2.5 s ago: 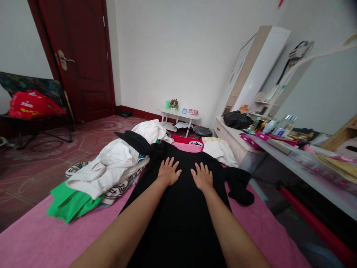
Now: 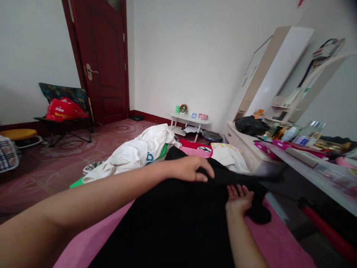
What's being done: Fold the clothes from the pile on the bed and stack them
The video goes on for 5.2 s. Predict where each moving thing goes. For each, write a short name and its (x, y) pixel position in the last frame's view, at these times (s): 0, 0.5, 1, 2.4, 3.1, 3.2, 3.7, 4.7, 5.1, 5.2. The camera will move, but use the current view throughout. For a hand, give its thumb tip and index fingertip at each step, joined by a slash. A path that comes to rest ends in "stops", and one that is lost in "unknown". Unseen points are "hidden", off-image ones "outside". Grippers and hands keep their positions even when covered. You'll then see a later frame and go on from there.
black long-sleeved top with white trim: (176, 212) (179, 219) (176, 221) (204, 214) (198, 206) (198, 205) (195, 210) (206, 222) (202, 219) (201, 219)
left hand: (205, 177)/(214, 176) (134, 217)/(146, 196) (109, 262)/(113, 251) (196, 245)/(196, 253) (195, 187)/(191, 173) (195, 187)/(189, 173) (194, 185)/(190, 173) (190, 183)/(190, 175) (190, 184)/(193, 176) (190, 181)/(192, 176)
right hand: (247, 192)/(246, 184) (228, 164)/(223, 161) (198, 184)/(201, 185) (226, 178)/(227, 168) (188, 165)/(185, 166) (183, 163)/(181, 162) (182, 160)/(183, 156) (240, 191)/(245, 197) (264, 174)/(262, 174) (257, 169)/(257, 164)

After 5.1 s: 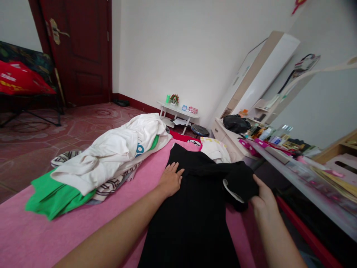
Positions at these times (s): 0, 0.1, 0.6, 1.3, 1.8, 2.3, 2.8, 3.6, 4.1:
black long-sleeved top with white trim: (191, 208) (191, 209) (189, 207) (190, 212) (188, 206) (191, 202) (189, 202) (186, 199) (185, 194)
left hand: (182, 177)/(184, 169) (182, 174)/(184, 169) (173, 160)/(176, 157) (177, 166)/(176, 156) (183, 167)/(183, 159) (186, 155)/(188, 151) (188, 156)/(186, 149) (182, 161)/(182, 149) (176, 158)/(180, 155)
right hand: (251, 169)/(249, 169) (250, 166)/(248, 161) outside/(187, 218) (208, 250)/(190, 248) (207, 223)/(201, 207) (193, 249)/(175, 245) unknown

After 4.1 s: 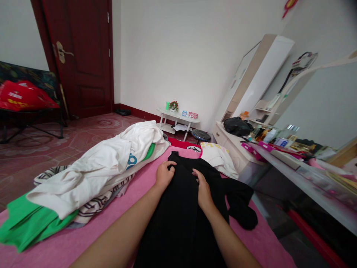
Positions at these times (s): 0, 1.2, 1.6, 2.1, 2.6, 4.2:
black long-sleeved top with white trim: (183, 210) (184, 210) (188, 214) (189, 213) (190, 212) (184, 252)
left hand: (172, 168)/(176, 164) (183, 176)/(184, 167) (184, 175)/(183, 165) (183, 176)/(182, 166) (198, 183)/(199, 185) unknown
right hand: (195, 182)/(193, 170) (187, 182)/(187, 173) (236, 186)/(251, 181) (232, 186)/(230, 170) (251, 180)/(259, 172) outside/(236, 242)

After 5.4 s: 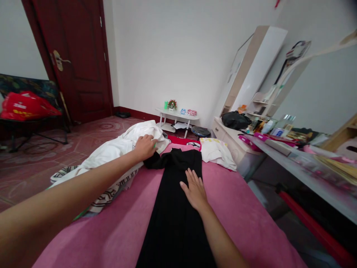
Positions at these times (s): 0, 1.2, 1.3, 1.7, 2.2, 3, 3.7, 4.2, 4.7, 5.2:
black long-sleeved top with white trim: (178, 205) (183, 201) (183, 200) (184, 204) (183, 213) (181, 231) (176, 233) (178, 240) (190, 193) (186, 192)
left hand: (159, 148)/(157, 143) outside unknown
right hand: (182, 183)/(186, 171) (207, 174)/(201, 171) (209, 174)/(204, 171) (200, 174)/(207, 166) (192, 162)/(190, 157) (191, 166)/(192, 160) outside outside/(190, 251) (211, 193)/(208, 182) (201, 178)/(204, 177)

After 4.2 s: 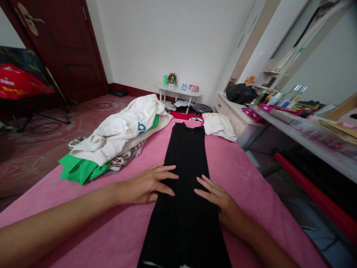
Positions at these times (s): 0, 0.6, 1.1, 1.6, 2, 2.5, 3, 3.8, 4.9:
black long-sleeved top with white trim: (186, 186) (197, 150) (191, 155) (193, 157) (195, 158) (193, 158) (206, 102) (186, 134) (189, 126)
left hand: (159, 194)/(176, 194) (179, 138)/(183, 137) (182, 141)/(176, 135) (192, 145)/(190, 136) (199, 151)/(192, 141) (187, 141)/(179, 132) (189, 103)/(170, 80) (186, 146)/(187, 137) (183, 130)/(185, 125)
right hand: (209, 205)/(196, 193) (216, 151)/(212, 144) (204, 146)/(206, 145) (214, 139)/(212, 138) (210, 133)/(211, 137) (210, 135)/(209, 139) (232, 107)/(240, 102) (189, 142)/(189, 134) (193, 139)/(193, 133)

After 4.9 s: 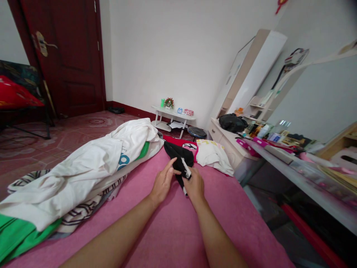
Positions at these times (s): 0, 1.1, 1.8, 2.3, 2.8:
black long-sleeved top with white trim: (180, 162) hidden (214, 154) stops
left hand: (172, 168)/(176, 159) (176, 169)/(174, 161) (175, 174)/(174, 164) (155, 196)/(161, 195) unknown

